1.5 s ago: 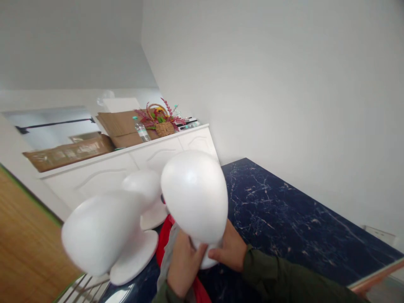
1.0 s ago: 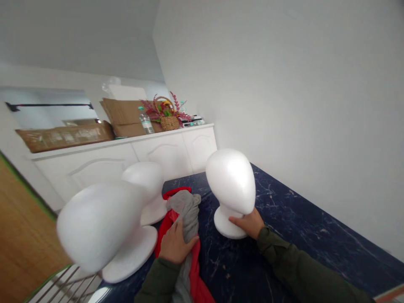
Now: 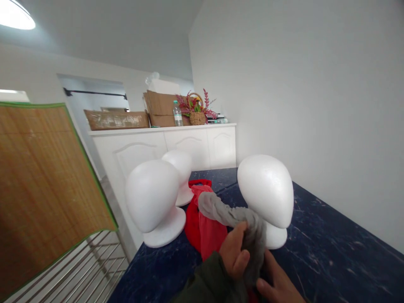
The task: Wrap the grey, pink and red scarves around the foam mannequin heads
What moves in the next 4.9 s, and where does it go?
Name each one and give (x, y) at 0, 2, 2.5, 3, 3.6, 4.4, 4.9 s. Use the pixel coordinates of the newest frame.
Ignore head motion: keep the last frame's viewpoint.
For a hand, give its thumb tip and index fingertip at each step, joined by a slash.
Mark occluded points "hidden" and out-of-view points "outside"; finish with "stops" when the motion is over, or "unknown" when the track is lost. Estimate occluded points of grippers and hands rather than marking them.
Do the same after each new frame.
grey scarf: (246, 226) (285, 162) (290, 215) (277, 251) (272, 249) (260, 243) (265, 249)
left hand: (249, 250)/(249, 225) (215, 245)/(224, 247) (200, 202)/(201, 201) (244, 237)/(254, 241) (267, 251)/(269, 241) (262, 248)/(261, 230) (245, 234)/(242, 224)
right hand: (260, 279)/(253, 250) (310, 132)/(294, 151) unknown

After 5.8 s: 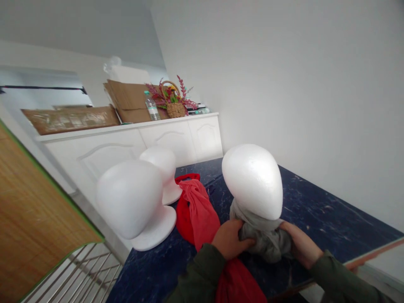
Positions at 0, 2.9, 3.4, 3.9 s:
white foam mannequin head: (253, 185) hidden hidden (258, 142)
grey scarf: (264, 237) (252, 167) stops
left hand: (252, 242)/(250, 229) (227, 215)/(225, 206) (217, 218)/(208, 205) (198, 211)/(200, 211)

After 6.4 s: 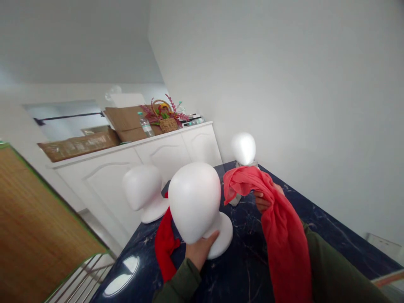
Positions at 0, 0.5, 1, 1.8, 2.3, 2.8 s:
pink scarf: (278, 215) (276, 221) (258, 230) (218, 248) outside (168, 233)
left hand: (215, 231)/(208, 220) (173, 289)/(172, 263) outside/(189, 278) outside/(174, 280) outside outside/(28, 188)
right hand: (269, 181)/(263, 195) (267, 189)/(259, 207) unknown

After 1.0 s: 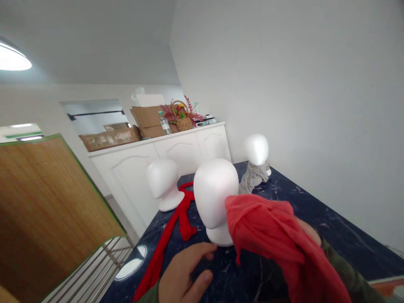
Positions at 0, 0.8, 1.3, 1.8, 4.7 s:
pink scarf: (271, 221) (230, 234) (182, 274) (187, 214) (216, 233)
left hand: (207, 266)/(213, 250) (175, 258)/(200, 250) (139, 294)/(169, 272) (38, 185)/(102, 164) (206, 219)/(213, 211)

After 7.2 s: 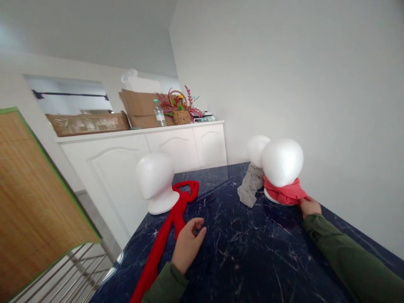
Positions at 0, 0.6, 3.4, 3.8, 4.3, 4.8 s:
white foam mannequin head: (279, 167) (291, 165) stops
white foam mannequin head: (157, 179) (157, 179) (198, 193) stops
pink scarf: (279, 200) (287, 196) stops
red scarf: (177, 212) (187, 217) hidden hidden (287, 299) (249, 154)
left hand: (205, 228)/(203, 220) (186, 236)/(191, 219) (216, 218)/(203, 209) (210, 283)/(205, 266) unknown

